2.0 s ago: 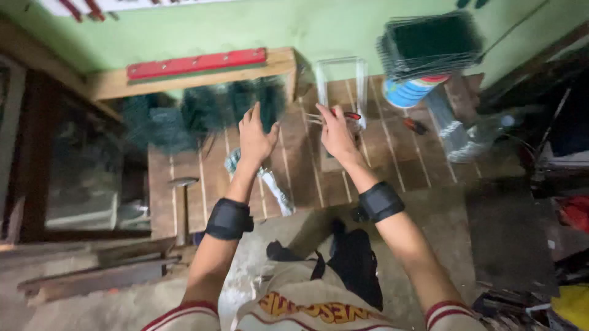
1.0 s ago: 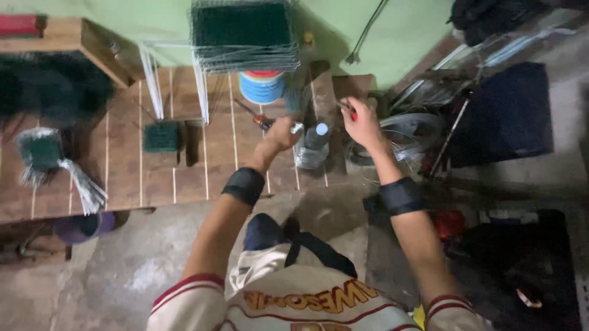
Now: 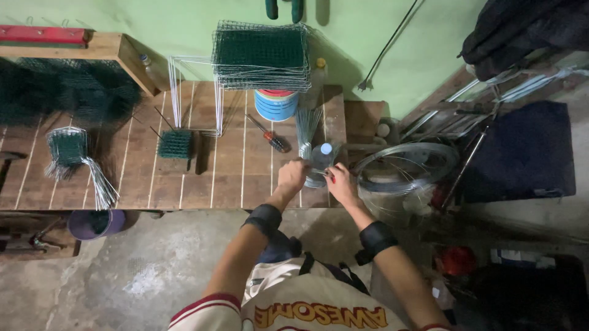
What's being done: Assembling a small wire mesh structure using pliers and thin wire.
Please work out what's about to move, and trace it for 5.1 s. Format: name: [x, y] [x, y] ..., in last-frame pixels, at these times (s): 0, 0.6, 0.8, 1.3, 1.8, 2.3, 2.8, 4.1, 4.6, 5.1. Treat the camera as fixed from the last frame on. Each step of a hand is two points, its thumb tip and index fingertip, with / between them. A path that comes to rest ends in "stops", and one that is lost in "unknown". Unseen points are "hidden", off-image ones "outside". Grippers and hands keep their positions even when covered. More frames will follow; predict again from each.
red-handled pliers: [329, 174] [328, 176] [333, 183] [340, 182] [359, 164] [344, 155] [360, 146] [380, 147] [415, 142] [417, 134]
thin bent wire: hidden [306, 161] [306, 151] [311, 144] [313, 114] [305, 84] [301, 87] [307, 99] [315, 113] [369, 114]
small green wire mesh square: hidden hidden hidden hidden hidden hidden [343, 144] [359, 150] [382, 139] [384, 118]
left hand: [306, 170]/[311, 166] [306, 160]/[303, 157] [309, 165]/[308, 155] [309, 164]/[308, 148] [311, 136]/[312, 124] [304, 108]/[302, 90] [302, 109]/[299, 94] [307, 122]/[306, 108] [314, 133]/[313, 117] [355, 142]/[369, 122]
right hand: [325, 174]/[327, 171] [325, 174]/[322, 168] [330, 182]/[326, 175] [333, 177]/[332, 170] [346, 160]/[352, 144] [331, 163]/[340, 136] [348, 161]/[350, 131] [369, 160]/[374, 122] [400, 142]/[399, 134] [401, 124]/[399, 120]

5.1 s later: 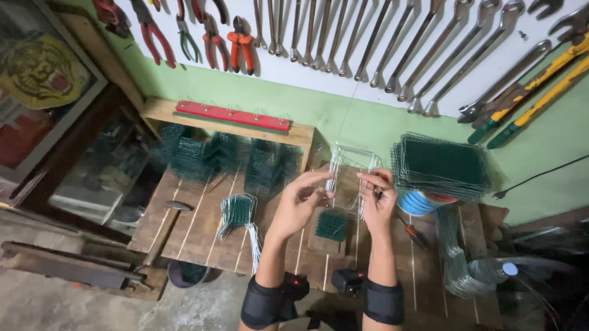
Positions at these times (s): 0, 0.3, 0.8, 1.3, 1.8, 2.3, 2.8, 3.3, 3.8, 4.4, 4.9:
red-handled pliers: [377, 189] [377, 192] [387, 203] [385, 202] [382, 203] [387, 206] [384, 207] [391, 205] [392, 199] [391, 195] [387, 199]
thin bent wire: [331, 168] [331, 175] [341, 173] [340, 169] [346, 164] [346, 161] [343, 161] [351, 160] [358, 155] [356, 151] [338, 148]
small green wire mesh square: [350, 175] [352, 171] [358, 174] [357, 170] [357, 168] [357, 169] [351, 170] [355, 172] [365, 166] [361, 165] [346, 167]
left hand: [321, 191]/[331, 175] [321, 184]/[334, 175] [328, 180]/[341, 171] [327, 177]/[330, 157] [357, 195]/[338, 151] [352, 194]/[342, 157] [351, 199]/[342, 157] [358, 195]/[358, 165] [356, 181]/[362, 160] [361, 188]/[359, 155] [346, 183]/[340, 153]
right hand: [364, 181]/[361, 177] [369, 190]/[370, 171] [376, 187]/[388, 174] [373, 186]/[378, 178] [371, 187]/[377, 180] [381, 186]/[375, 179] [374, 189]/[370, 186] [384, 185]/[382, 193] [382, 178]/[383, 189] [382, 174]/[382, 183] [379, 182]/[373, 175]

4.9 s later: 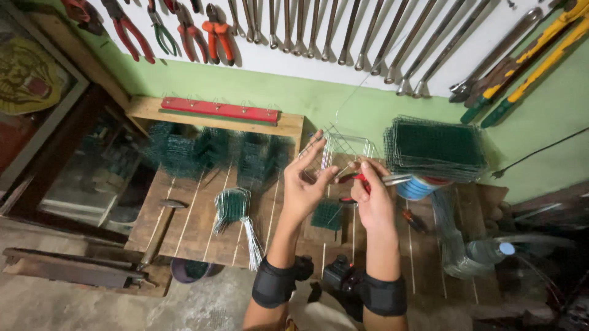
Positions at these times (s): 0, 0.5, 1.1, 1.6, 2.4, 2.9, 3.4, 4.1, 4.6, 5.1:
red-handled pliers: [375, 182] [375, 182] [376, 169] [376, 164] [374, 157] [377, 159] [377, 156] [376, 167] [375, 179] [373, 181]
left hand: [333, 168]/[325, 139] [330, 172]/[322, 139] [329, 176]/[320, 140] [332, 174]/[321, 131] [322, 172]/[315, 133] [324, 175]/[317, 137] [326, 178]/[322, 141] [324, 174]/[314, 137] [331, 178]/[326, 142] [328, 179]/[319, 143]
right hand: [367, 166]/[361, 159] [363, 168]/[359, 161] [364, 166]/[357, 153] [365, 158]/[359, 144] [355, 158]/[351, 152] [356, 160]/[354, 155] [357, 159]/[357, 159] [357, 161]/[356, 156] [362, 168]/[361, 166] [359, 167]/[357, 165]

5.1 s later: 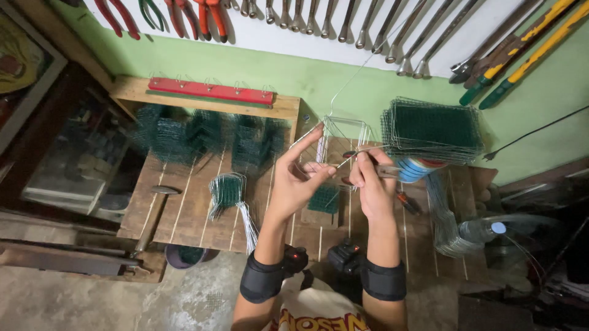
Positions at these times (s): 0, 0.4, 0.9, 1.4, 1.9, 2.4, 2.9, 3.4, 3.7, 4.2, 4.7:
red-handled pliers: [375, 170] [378, 168] [378, 164] [373, 164] [372, 172] [369, 167] [366, 161] [371, 162] [373, 150] [363, 165] [358, 175]
thin bent wire: [320, 124] [320, 121] [317, 118] [318, 120] [317, 119] [316, 116] [322, 121] [325, 124] [330, 131] [323, 123] [340, 142]
small green wire mesh square: [327, 146] [328, 144] [326, 140] [327, 142] [326, 141] [324, 143] [329, 145] [332, 148] [334, 151] [330, 144] [340, 154]
left hand: [329, 170]/[320, 130] [331, 168]/[319, 129] [331, 161]/[317, 127] [330, 163]/[317, 128] [327, 162]/[314, 126] [327, 164]/[311, 125] [331, 169]/[318, 130] [330, 173]/[319, 131] [325, 170]/[324, 136] [329, 166]/[318, 131] [328, 170]/[332, 151]
right hand: [361, 156]/[359, 154] [369, 148]/[361, 146] [367, 145]/[360, 143] [361, 149]/[358, 145] [364, 155]/[354, 158] [367, 163]/[359, 167] [363, 157]/[364, 160] [360, 155]/[364, 157] [355, 164]/[364, 148] [364, 152]/[354, 157] [365, 152]/[351, 175]

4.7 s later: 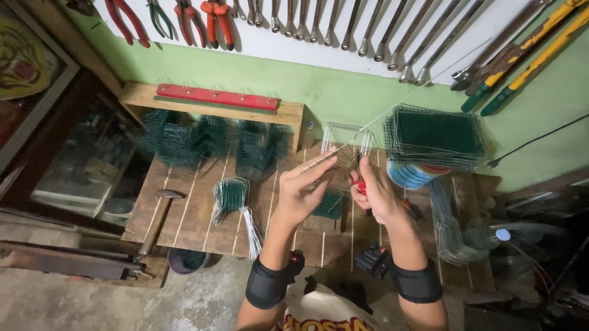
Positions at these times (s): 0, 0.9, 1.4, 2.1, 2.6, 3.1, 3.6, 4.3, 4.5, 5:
red-handled pliers: [360, 180] [360, 182] [361, 185] [360, 186] [359, 186] [361, 177] [364, 174] [371, 180] [371, 182] [378, 170]
thin bent wire: [342, 147] [343, 150] [330, 141] [344, 150] [341, 148] [326, 139] [321, 137] [325, 140] [326, 142] [330, 143]
small green wire mesh square: [342, 159] [344, 162] [336, 157] [344, 162] [341, 162] [333, 158] [328, 160] [332, 167] [332, 169] [336, 170]
left hand: [330, 175]/[334, 156] [329, 179]/[336, 159] [331, 175]/[327, 148] [330, 180]/[336, 159] [329, 182]/[334, 157] [331, 181]/[322, 147] [330, 184]/[316, 147] [333, 191]/[321, 149] [333, 192]/[321, 150] [336, 195]/[325, 151]
right hand: [367, 158]/[353, 180] [370, 159]/[356, 181] [369, 164]/[354, 185] [368, 165]/[356, 185] [366, 166]/[355, 188] [366, 170]/[354, 186] [364, 176]/[357, 170] [364, 183]/[367, 176] [366, 187]/[366, 178] [368, 189]/[373, 166]

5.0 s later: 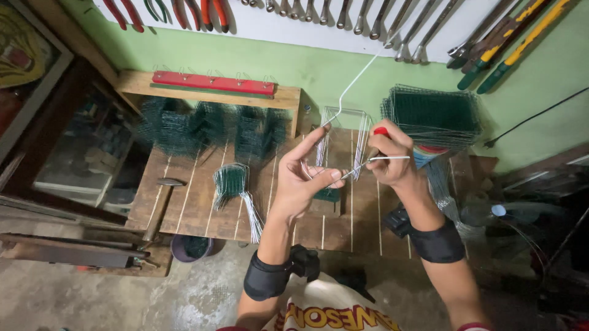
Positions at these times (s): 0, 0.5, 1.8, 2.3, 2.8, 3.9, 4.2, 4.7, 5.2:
red-handled pliers: [377, 147] [381, 160] [395, 149] [410, 150] [404, 149] [402, 148] [400, 147] [398, 149] [398, 160]
thin bent wire: [329, 121] [323, 119] [324, 125] [329, 132] [322, 144] [321, 157] [321, 159] [317, 155] [318, 155]
small green wire mesh square: [335, 149] [330, 142] [351, 126] [360, 131] [362, 129] [362, 129] [361, 129] stops
left hand: [336, 173]/[323, 130] [334, 166]/[319, 129] [344, 149]/[328, 128] [349, 149]/[345, 138] [350, 148]/[349, 143] [354, 150]/[351, 142] [350, 150]/[347, 142] [345, 148]/[340, 142] [346, 146]/[340, 140]
right hand: [367, 166]/[372, 144] [370, 149]/[369, 151] [376, 144]/[377, 132] [392, 141]/[388, 140] [390, 139]/[385, 132] [384, 137]/[385, 120] [382, 140]/[387, 121] [380, 144]/[388, 120] [371, 154]/[376, 144]

